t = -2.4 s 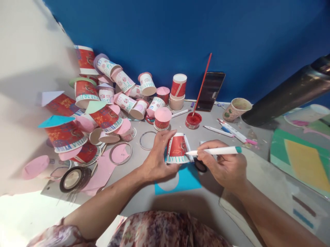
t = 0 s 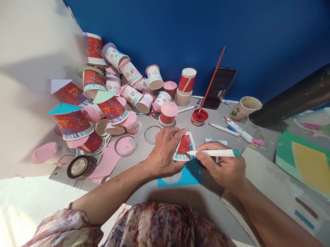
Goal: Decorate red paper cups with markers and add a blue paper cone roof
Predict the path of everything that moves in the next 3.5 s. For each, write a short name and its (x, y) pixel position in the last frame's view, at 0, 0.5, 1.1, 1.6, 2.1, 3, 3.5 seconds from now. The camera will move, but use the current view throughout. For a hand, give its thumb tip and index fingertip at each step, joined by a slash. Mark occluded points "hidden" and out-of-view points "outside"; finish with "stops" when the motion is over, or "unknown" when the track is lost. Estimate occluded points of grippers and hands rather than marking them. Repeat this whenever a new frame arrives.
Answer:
white marker with teal end: (213, 153) (218, 152) (220, 148) (212, 154) (215, 154) (195, 143) (205, 137)
blue paper sheet with circular cutout: (180, 174) (182, 178) stops
left hand: (187, 160)/(188, 130) (189, 164)/(190, 133) (179, 168)/(185, 134) (186, 172)/(189, 132) (192, 171)/(187, 128) (193, 167)/(187, 123) (180, 158)/(185, 125)
right hand: (199, 149)/(197, 154) (200, 148)/(198, 151) (204, 147)/(202, 150) (198, 152)/(195, 155) (198, 152)/(196, 153) (184, 167)/(186, 134) (191, 161)/(197, 127)

